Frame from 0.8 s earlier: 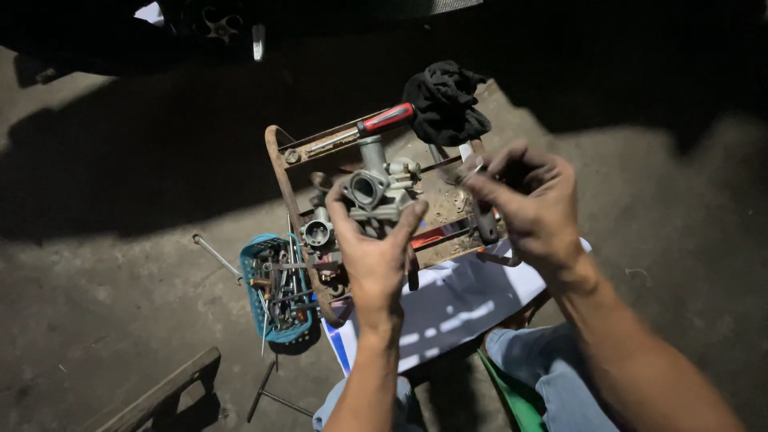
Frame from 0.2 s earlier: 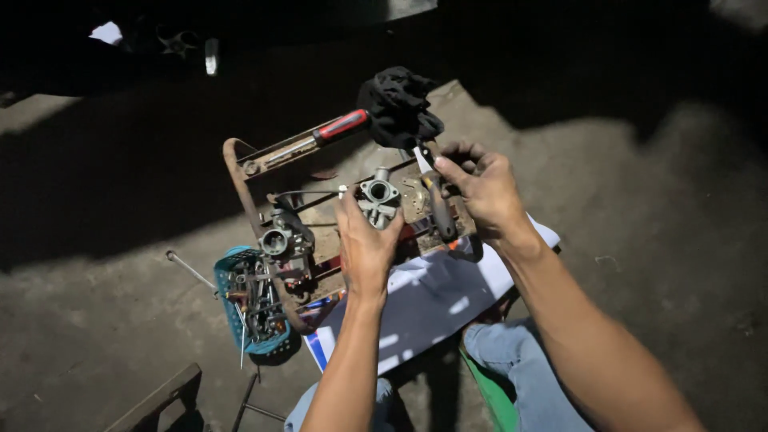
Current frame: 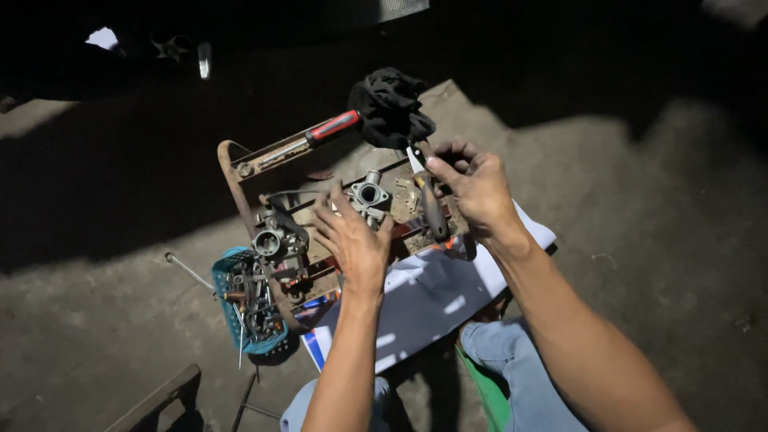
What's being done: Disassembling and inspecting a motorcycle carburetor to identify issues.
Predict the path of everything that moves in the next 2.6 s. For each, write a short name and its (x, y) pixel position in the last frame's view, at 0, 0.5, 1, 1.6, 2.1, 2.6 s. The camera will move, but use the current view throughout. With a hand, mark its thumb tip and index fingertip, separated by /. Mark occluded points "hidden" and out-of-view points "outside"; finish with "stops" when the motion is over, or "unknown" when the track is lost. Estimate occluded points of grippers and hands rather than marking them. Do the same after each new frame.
thin gasket ring: (444, 158) (449, 158) (450, 161) (400, 194) (377, 194) (380, 190)
small flat metal carburetor part: hidden hidden hidden (335, 173) (330, 182) (354, 182)
left hand: (393, 220)/(346, 181) (392, 190)/(403, 180) (392, 176)/(398, 180) (346, 200)/(332, 189) (334, 198)/(331, 181) (337, 206)/(329, 183)
right hand: (433, 162)/(439, 155) (434, 160)/(440, 152) (432, 164)/(438, 154) (392, 195)/(403, 183) (376, 204)/(386, 186) (381, 203)/(392, 168)

